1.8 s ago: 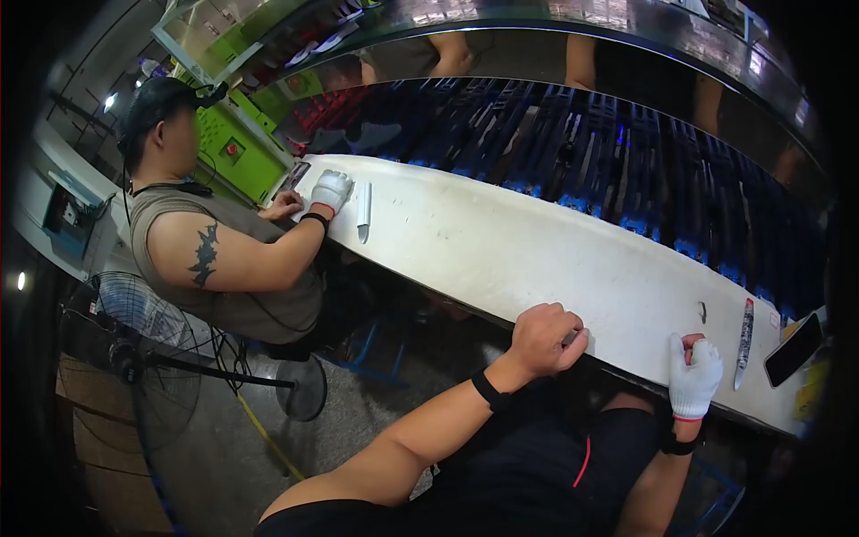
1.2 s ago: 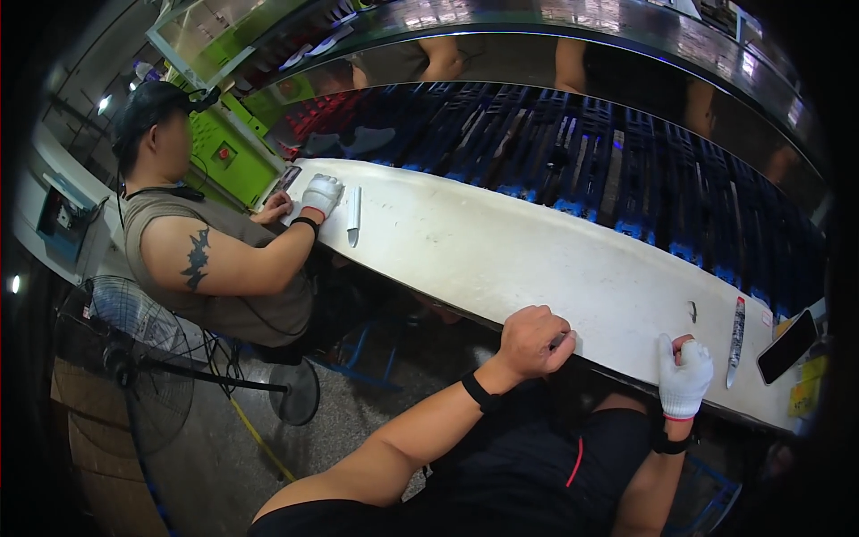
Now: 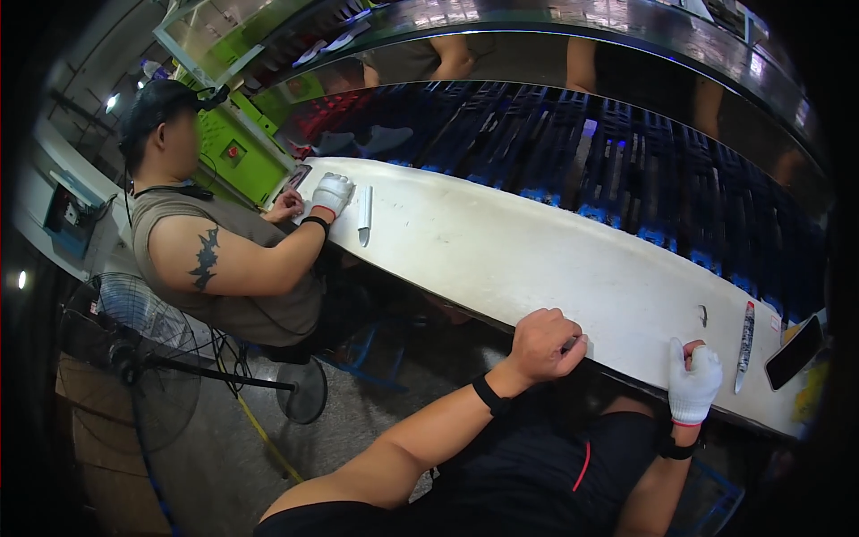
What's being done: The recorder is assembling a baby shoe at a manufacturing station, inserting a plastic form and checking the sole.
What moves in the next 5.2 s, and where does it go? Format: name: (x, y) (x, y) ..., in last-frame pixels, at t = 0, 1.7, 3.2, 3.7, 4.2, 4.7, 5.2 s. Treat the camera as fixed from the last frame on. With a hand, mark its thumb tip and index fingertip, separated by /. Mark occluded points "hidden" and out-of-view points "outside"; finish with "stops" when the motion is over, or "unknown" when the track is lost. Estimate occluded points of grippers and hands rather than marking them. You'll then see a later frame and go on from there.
light blue baby shoe upper on green form: (385, 138) (461, 153) (594, 310) (593, 265) (616, 253) (642, 345) (633, 329)
white and purple shoe sole: hidden hidden hidden (662, 326) (705, 323) (685, 402) (641, 382)
left hand: (579, 335)/(573, 339) (435, 155)/(440, 139) (400, 7)/(396, 5) (617, 359)/(646, 325) (622, 295)/(643, 276) (623, 353)/(660, 331) (624, 385)/(613, 362)
right hand: (676, 343)/(686, 362) (673, 345)/(684, 355) (668, 344)/(681, 352) (639, 369)/(654, 336) (686, 347)/(710, 335) (714, 409)/(701, 387) (647, 410)/(662, 381)

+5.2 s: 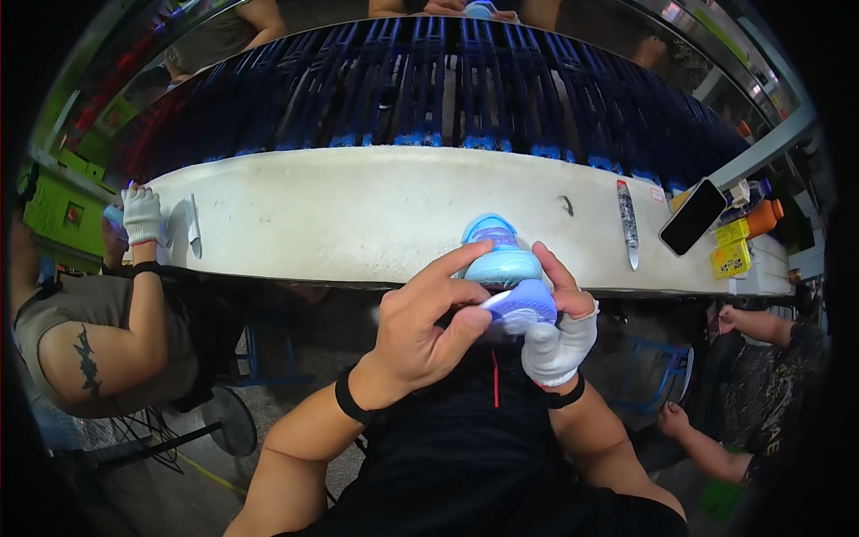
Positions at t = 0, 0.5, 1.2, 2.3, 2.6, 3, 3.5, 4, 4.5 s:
light blue baby shoe upper on green form: (498, 254) (495, 271) (464, 272) (407, 288) (412, 285) (514, 284) (517, 283) (502, 283) (516, 284)
white and purple shoe sole: (518, 307) (503, 318) (474, 307) (420, 317) (415, 315) (524, 321) (527, 327) (508, 337) (516, 336)
left hand: (498, 316)/(479, 296) (491, 331)/(459, 313) (462, 341)/(438, 266) (407, 337)/(390, 278) (409, 334)/(372, 276) (485, 328)/(494, 284) (508, 332)/(487, 310) (494, 350)/(475, 339) (491, 337)/(476, 303)
right hand: (534, 333)/(544, 299) (494, 342)/(536, 311) (470, 320)/(512, 304) (446, 330)/(463, 294) (430, 323)/(456, 299) (487, 357)/(532, 261) (491, 360)/(538, 297) (477, 368)/(509, 301) (498, 350)/(527, 322)

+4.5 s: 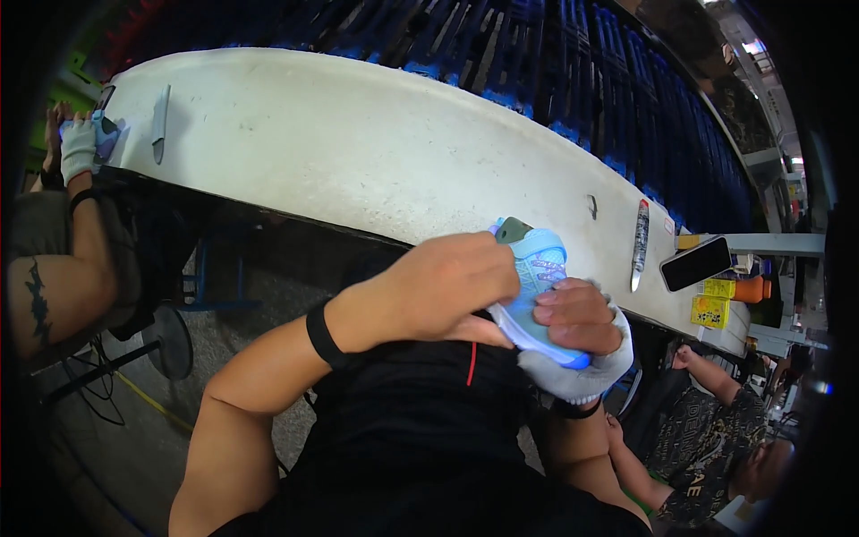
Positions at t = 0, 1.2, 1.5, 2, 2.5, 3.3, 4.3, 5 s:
light blue baby shoe upper on green form: (536, 279) (456, 205) (463, 206) (544, 231) (505, 252) (449, 281) (449, 265) (429, 271)
white and purple shoe sole: (534, 344) (542, 210) (536, 209) (576, 224) (517, 271) (431, 334) (442, 314) (420, 333)
metal tool with taped handle and red end: (640, 244) (640, 244) (640, 244) (640, 244) (640, 244) (640, 244) (610, 278) (578, 282)
left hand: (503, 334)/(498, 294) (444, 253)/(430, 168) (451, 253)/(440, 170) (512, 265)/(513, 198) (544, 290)/(541, 270) (427, 345)/(467, 289) (407, 315)/(465, 272) (420, 317)/(458, 269)
right hand: (510, 353)/(557, 336) (612, 198)/(582, 183) (597, 216)/(557, 173) (565, 239)/(565, 196) (580, 245)/(579, 181) (449, 322)/(473, 298) (604, 279)/(612, 234) (612, 235)/(563, 267)

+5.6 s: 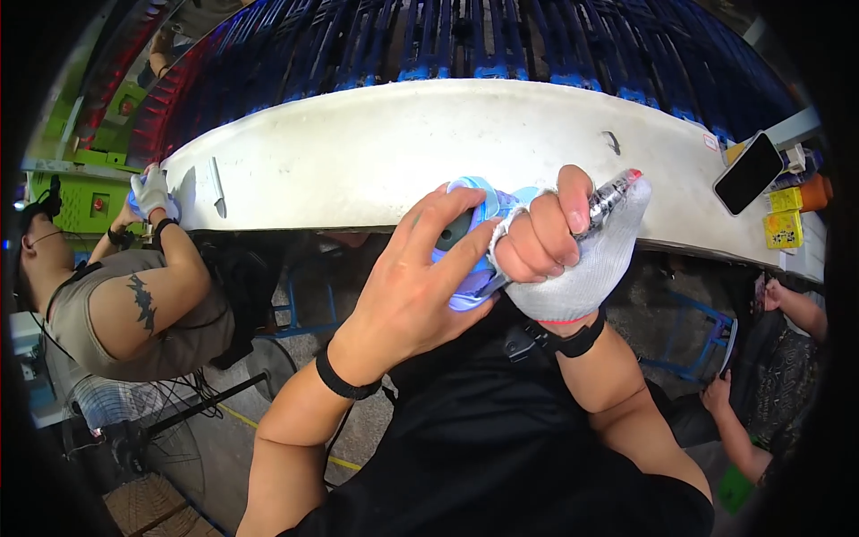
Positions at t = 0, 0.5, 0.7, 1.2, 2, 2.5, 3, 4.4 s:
light blue baby shoe upper on green form: (472, 235) (474, 233) (476, 237) (471, 240) (468, 232) (487, 225) (473, 233) (484, 241)
white and purple shoe sole: (475, 294) (479, 291) (483, 296) (479, 298) (480, 287) (501, 264) (477, 274) (495, 275)
metal tool with taped handle and red end: (570, 227) (573, 214) (577, 214) (570, 214) (586, 205) (610, 167) stops
left hand: (478, 282)/(493, 222) (488, 277)/(501, 227) (490, 284)/(503, 235) (485, 292)/(503, 240) (478, 281)/(502, 238) (475, 276)/(495, 230) (464, 275)/(459, 243) (464, 269)/(474, 228)
right hand: (639, 175)/(589, 222) (631, 165)/(595, 194) (631, 167)/(590, 196) (622, 149)/(550, 212) (649, 155)/(590, 204) (588, 167)/(606, 142) (495, 277)/(493, 252) (487, 278)/(488, 190)

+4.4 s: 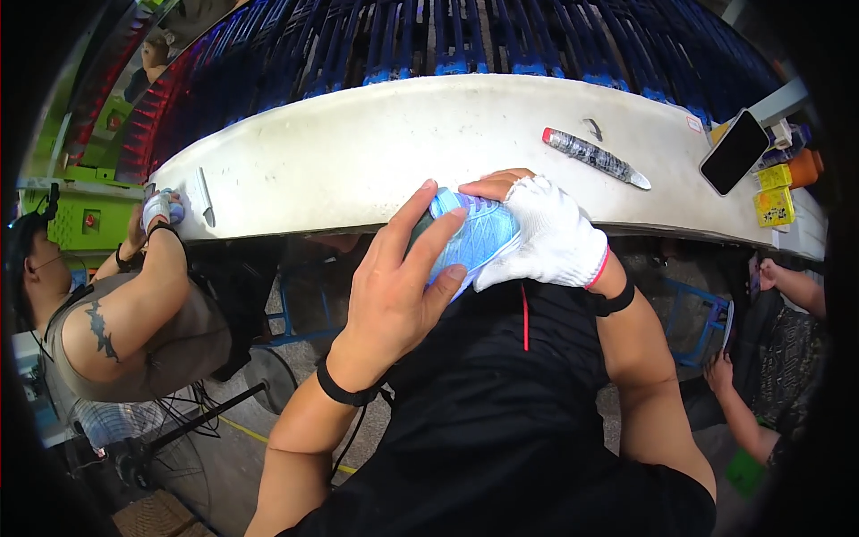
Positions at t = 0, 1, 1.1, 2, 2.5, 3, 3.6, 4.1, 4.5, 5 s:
light blue baby shoe upper on green form: (470, 235) (593, 219) (598, 216) (622, 199) (526, 202) (570, 132) (461, 142) (474, 154) (443, 167) (438, 169)
white and purple shoe sole: (483, 268) (579, 260) (581, 253) (613, 231) (535, 258) (590, 187) (418, 155) (437, 117) (415, 126) (404, 130)
left hand: (451, 264)/(459, 221) (472, 169)/(480, 139) (468, 167)/(472, 139) (555, 244)/(554, 178) (477, 214)/(466, 174) (441, 187)/(430, 169) (474, 181)/(416, 103) (442, 114)/(473, 77) (370, 115)/(418, 108) (349, 121)/(414, 109)
right hand: (475, 273)/(471, 184) (584, 293)/(657, 202) (611, 285)/(668, 198) (642, 249)/(685, 187) (489, 278)/(580, 163) (540, 210)/(635, 96) (495, 193)/(531, 85) (468, 197)/(472, 102) (443, 178)/(452, 127) (438, 178)/(452, 133)

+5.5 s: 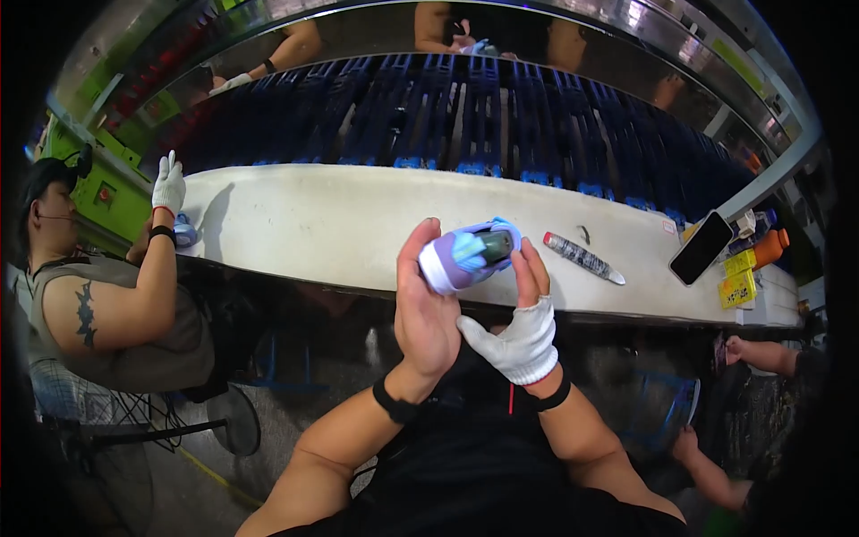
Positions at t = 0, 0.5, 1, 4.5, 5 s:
light blue baby shoe upper on green form: (472, 255) (500, 260) (517, 252) hidden hidden
white and purple shoe sole: (436, 271) (497, 302) (520, 286) hidden hidden
left hand: (409, 272)/(427, 222) (475, 312)/(471, 265) (447, 253)/(443, 228) (592, 443)/(585, 427) (587, 419)/(580, 401)
right hand: (467, 316)/(523, 246) (474, 302)/(524, 219) (489, 298)/(541, 225) unknown

